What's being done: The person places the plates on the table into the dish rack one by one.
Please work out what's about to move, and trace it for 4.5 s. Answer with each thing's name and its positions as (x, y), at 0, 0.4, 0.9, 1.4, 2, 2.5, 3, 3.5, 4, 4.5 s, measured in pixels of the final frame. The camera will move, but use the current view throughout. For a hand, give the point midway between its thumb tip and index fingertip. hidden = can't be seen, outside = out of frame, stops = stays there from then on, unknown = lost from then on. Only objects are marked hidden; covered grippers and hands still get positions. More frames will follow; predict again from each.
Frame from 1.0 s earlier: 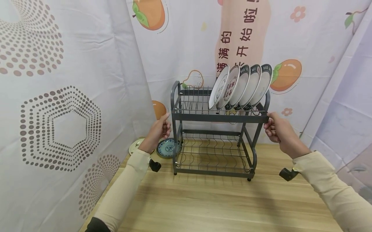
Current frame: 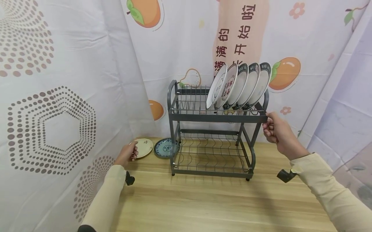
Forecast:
left hand: (134, 146) (132, 153) (131, 159) (132, 159) (131, 161) (130, 162) (127, 160) stops

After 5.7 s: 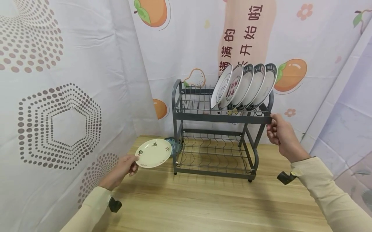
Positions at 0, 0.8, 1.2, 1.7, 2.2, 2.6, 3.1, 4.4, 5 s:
cream plate with small floral prints: (153, 153) (163, 157) (168, 159) (175, 161) (182, 162) (188, 164) (195, 166) (204, 168) (206, 169)
left hand: (134, 163) (144, 165) (149, 166) (157, 167) (164, 168) (169, 169) (176, 171) (176, 160) (169, 125)
right hand: (270, 121) (270, 121) (270, 121) (271, 121) (273, 129) (242, 155) (220, 174) (220, 176) (222, 177)

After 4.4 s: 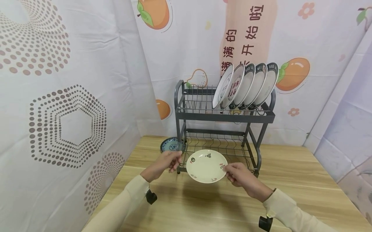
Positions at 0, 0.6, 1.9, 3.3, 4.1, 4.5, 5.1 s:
cream plate with small floral prints: (207, 166) (208, 167) (210, 146) (214, 98) (213, 80) (215, 78) (209, 84)
left hand: (179, 159) (172, 125) (175, 116) stops
right hand: (223, 175) (225, 175) (230, 152) (234, 103) (233, 84) (230, 78) (214, 81)

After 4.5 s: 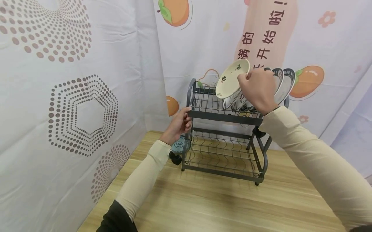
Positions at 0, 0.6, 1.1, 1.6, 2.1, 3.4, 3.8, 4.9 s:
cream plate with small floral prints: (232, 79) (225, 85) (224, 88) (224, 88) stops
right hand: (249, 80) (232, 82) (226, 88) (227, 90) (230, 92) (285, 117) (289, 123) (287, 126)

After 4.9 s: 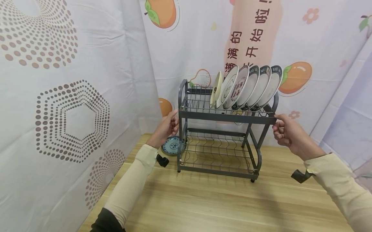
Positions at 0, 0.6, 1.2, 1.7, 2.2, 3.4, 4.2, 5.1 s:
blue patterned plate: (173, 146) (173, 146) (173, 146) (174, 144) (173, 145) (172, 146) (165, 144) (161, 144)
left hand: (174, 118) (164, 132) (160, 144) (160, 150) (161, 152) (161, 152) (155, 151) (148, 152)

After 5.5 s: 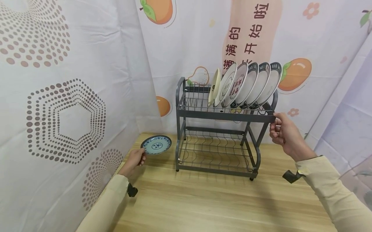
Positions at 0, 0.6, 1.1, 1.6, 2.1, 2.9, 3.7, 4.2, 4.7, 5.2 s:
blue patterned plate: (156, 144) (153, 146) (155, 150) (158, 152) (164, 155) (175, 159) (185, 162) (189, 163) (195, 164) (200, 166)
left hand: (142, 154) (137, 157) (138, 162) (139, 164) (145, 166) (155, 167) (165, 168) (169, 169) (174, 169) (179, 171)
right hand: (274, 120) (274, 120) (274, 120) (274, 120) (274, 121) (274, 120) (274, 120) (274, 122) (253, 149) (227, 172)

